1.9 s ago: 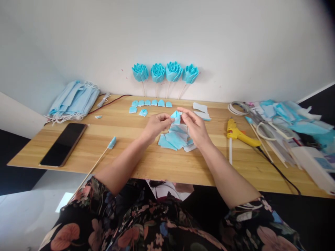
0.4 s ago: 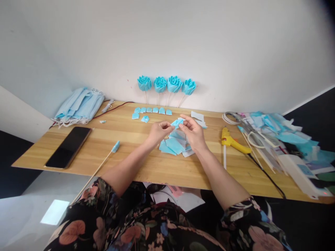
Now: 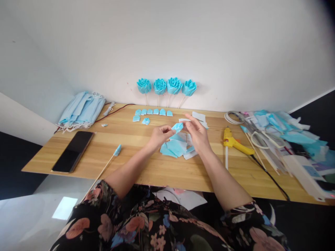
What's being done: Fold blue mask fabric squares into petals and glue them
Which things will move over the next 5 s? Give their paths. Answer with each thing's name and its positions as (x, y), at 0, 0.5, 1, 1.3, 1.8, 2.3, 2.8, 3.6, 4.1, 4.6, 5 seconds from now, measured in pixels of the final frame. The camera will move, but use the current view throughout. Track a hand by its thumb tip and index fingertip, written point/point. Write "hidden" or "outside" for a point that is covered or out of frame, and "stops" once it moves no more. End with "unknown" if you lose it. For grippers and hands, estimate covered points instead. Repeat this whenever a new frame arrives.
blue mask fabric petal: (178, 127) (181, 128) (178, 129) (180, 129) (179, 129) (178, 129) (180, 133) (183, 134) (182, 139) stops
right hand: (186, 122)/(184, 115) (181, 126)/(181, 117) (180, 127)/(179, 117) (178, 129)/(177, 119) (188, 121)/(186, 116) (181, 127)/(180, 120) (180, 127)/(180, 118) (178, 133)/(174, 121) (177, 131)/(178, 118) stops

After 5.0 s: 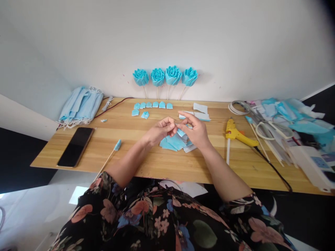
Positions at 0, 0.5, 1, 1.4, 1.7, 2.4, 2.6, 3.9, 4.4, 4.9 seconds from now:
blue mask fabric petal: (181, 132) (181, 132) (180, 133) (181, 132) (184, 130) (185, 126) (184, 127) (178, 117) stops
left hand: (177, 124)/(171, 126) (175, 121)/(173, 126) (179, 126)/(173, 128) (172, 119)/(168, 123) (172, 117)/(169, 123) (132, 194)/(130, 203) (140, 200)/(147, 186) (177, 118)/(173, 123) (179, 121)/(177, 123) (179, 121)/(175, 124)
right hand: (177, 124)/(177, 112) (177, 123)/(177, 113) (176, 125)/(174, 116) (176, 123)/(174, 116) (181, 120)/(178, 113) (184, 117)/(182, 112) (182, 117)/(180, 114) (189, 113)/(186, 120) (182, 118)/(183, 123) (182, 118)/(183, 123)

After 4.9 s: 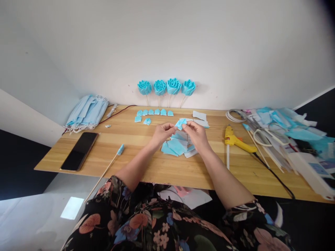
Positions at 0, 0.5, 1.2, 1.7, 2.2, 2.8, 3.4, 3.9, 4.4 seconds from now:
left hand: (180, 127)/(175, 130) (180, 127)/(175, 131) (177, 125)/(174, 127) (176, 124)/(173, 126) (175, 120)/(173, 127) (180, 128)/(176, 127) (181, 130)/(177, 132) (176, 124)/(174, 127) (177, 126)/(172, 129)
right hand: (182, 124)/(184, 129) (183, 123)/(182, 120) (183, 124)/(182, 117) (177, 130)/(178, 132) (180, 128)/(181, 132) (181, 127)/(180, 130) (181, 127)/(180, 118) (183, 126)/(181, 117) (208, 115)/(206, 107)

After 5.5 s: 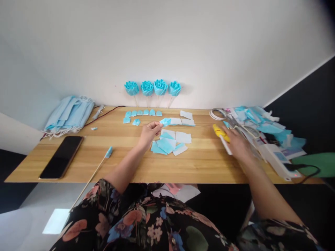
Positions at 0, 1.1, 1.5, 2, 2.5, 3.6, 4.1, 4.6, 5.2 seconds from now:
blue mask fabric petal: (166, 122) (169, 126) (168, 126) (168, 125) (168, 125) (165, 122) (160, 118) (166, 121) (169, 122)
yellow hot glue gun: (222, 133) (190, 125) (189, 125) (188, 127) (189, 127) (189, 127) (210, 115) (209, 132) (209, 132)
left hand: (164, 124)/(160, 128) (166, 126)/(164, 129) (166, 127)/(165, 129) (164, 126)/(164, 128) (165, 126)/(164, 128) (163, 123)/(162, 127) (158, 120)/(156, 125) (163, 122)/(160, 128) (166, 124)/(164, 130)
right hand: (224, 138)/(221, 128) (196, 127)/(188, 136) (193, 129)/(188, 137) (192, 130)/(187, 137) (193, 130)/(187, 137) (191, 131)/(186, 136) (206, 118)/(204, 118) (210, 124)/(209, 112) (171, 125)/(170, 112)

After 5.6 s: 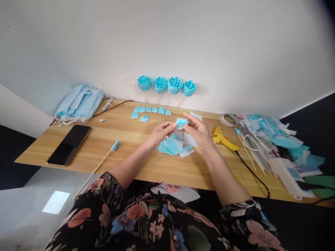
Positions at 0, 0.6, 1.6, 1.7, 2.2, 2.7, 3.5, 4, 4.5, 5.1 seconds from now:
left hand: (178, 124)/(175, 131) (178, 128)/(174, 130) (177, 128)/(173, 131) (177, 129)/(173, 131) (180, 130)/(176, 131) stops

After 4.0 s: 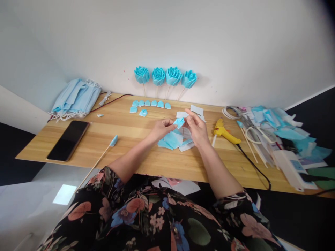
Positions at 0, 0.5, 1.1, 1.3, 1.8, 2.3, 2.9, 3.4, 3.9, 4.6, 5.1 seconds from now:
blue mask fabric petal: (179, 122) (180, 123) (180, 123) (180, 123) (181, 123) (180, 125) (177, 115) (180, 119) (179, 120) stops
right hand: (186, 117)/(184, 109) (184, 118)/(184, 110) (180, 121)/(180, 112) (181, 120)/(181, 112) (178, 123)/(179, 112) (182, 120)/(182, 110) (193, 113)/(188, 119) (185, 118)/(183, 121) (184, 118)/(182, 123) (183, 118)/(181, 110) (176, 115)/(175, 106)

